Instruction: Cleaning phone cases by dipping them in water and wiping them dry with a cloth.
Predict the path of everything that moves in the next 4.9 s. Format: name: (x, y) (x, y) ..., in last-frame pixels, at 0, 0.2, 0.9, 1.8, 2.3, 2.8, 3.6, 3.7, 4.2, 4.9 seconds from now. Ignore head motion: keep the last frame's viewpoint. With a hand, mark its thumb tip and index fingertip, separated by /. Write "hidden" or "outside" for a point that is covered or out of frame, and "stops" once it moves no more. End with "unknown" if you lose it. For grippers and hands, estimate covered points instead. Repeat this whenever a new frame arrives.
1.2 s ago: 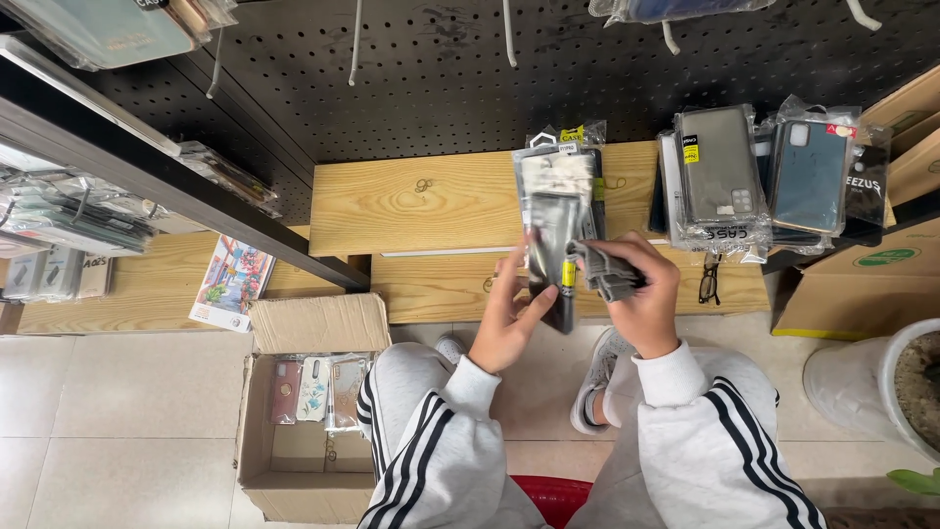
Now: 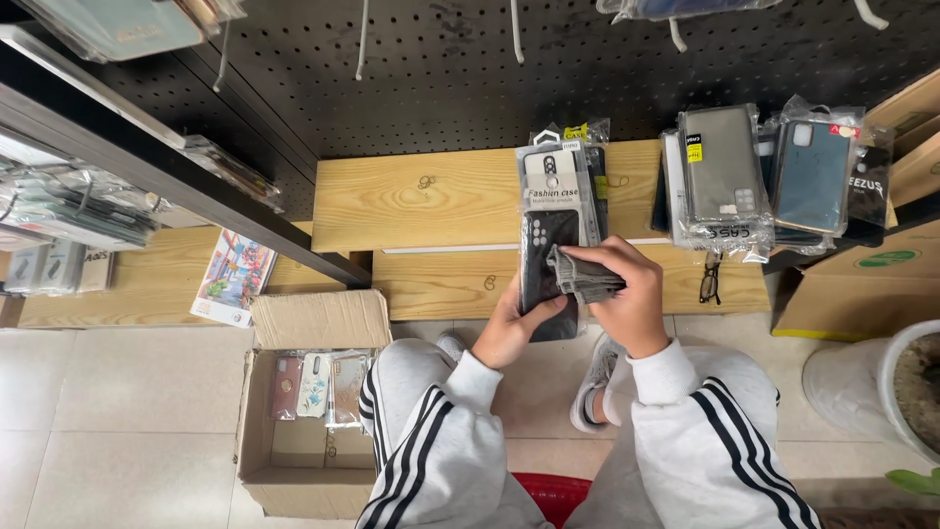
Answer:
black phone case in clear plastic bag: (552, 264) (558, 273) (541, 265) (568, 295) (566, 280) (536, 266) (509, 258) (514, 261) (504, 254) (538, 266)
gray cloth: (586, 276) (611, 255) (589, 278) (602, 273) (627, 256) (588, 277) (580, 294) (585, 291) (569, 305) (571, 292)
left hand: (569, 304)/(563, 262) (587, 316)/(584, 269) (558, 312)/(553, 267) (569, 336)/(580, 290) (568, 326)/(578, 281) (550, 314)/(546, 269) (500, 277)/(498, 247) (504, 282)/(505, 253) (498, 271)/(495, 244) (500, 260)/(524, 250)
right hand: (580, 268)/(562, 252) (610, 246)/(599, 230) (582, 268)/(566, 257) (595, 250)/(579, 244) (622, 239)/(616, 228) (582, 267)/(568, 255) (568, 283)/(550, 274) (573, 278)/(556, 269) (557, 300)/(540, 291) (564, 282)/(544, 272)

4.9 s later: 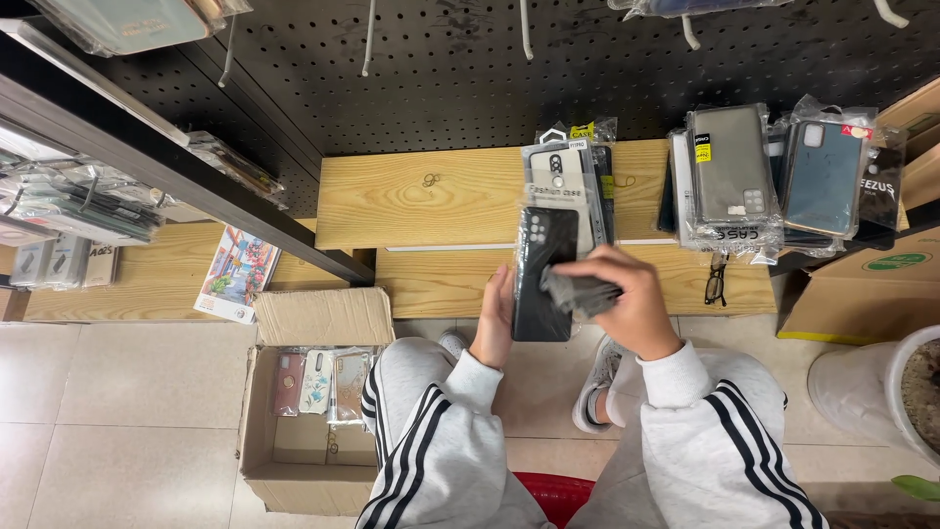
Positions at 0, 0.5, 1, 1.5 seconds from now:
black phone case in clear plastic bag: (545, 266) (561, 277) (563, 283) (546, 267)
gray cloth: (579, 292) (592, 287) (592, 295) (563, 326)
left hand: (506, 260)/(530, 250) (548, 272)/(564, 261) (547, 287)/(565, 264) (516, 264)/(545, 251)
right hand: (572, 283)/(552, 272) (586, 278)/(565, 263) (580, 281)/(559, 273) (545, 318)/(530, 312)

